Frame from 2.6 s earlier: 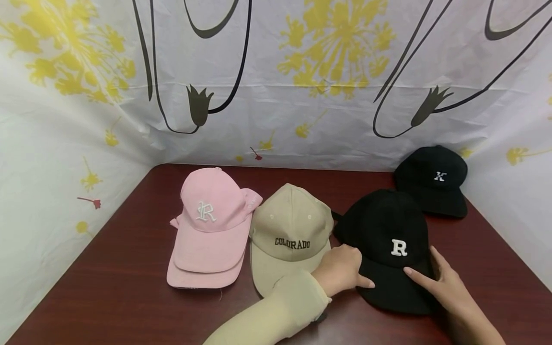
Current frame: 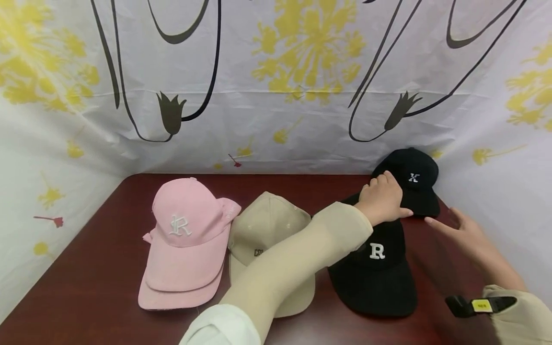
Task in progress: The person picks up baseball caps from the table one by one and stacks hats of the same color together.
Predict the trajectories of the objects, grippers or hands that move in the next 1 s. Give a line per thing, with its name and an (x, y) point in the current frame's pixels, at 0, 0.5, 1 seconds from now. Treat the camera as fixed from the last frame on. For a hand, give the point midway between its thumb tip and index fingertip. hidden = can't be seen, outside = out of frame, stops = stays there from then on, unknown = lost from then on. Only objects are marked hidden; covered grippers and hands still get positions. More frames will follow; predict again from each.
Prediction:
left hand: (407, 192) (410, 184) (425, 190)

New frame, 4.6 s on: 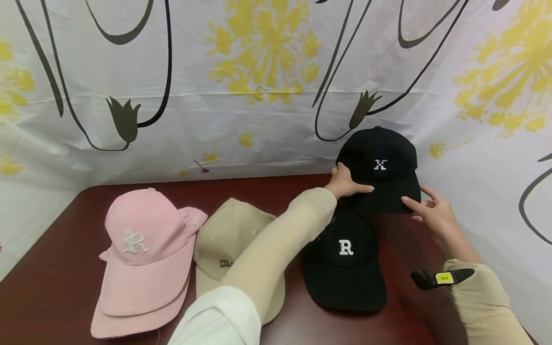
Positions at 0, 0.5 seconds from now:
right hand: (418, 191) (402, 186)

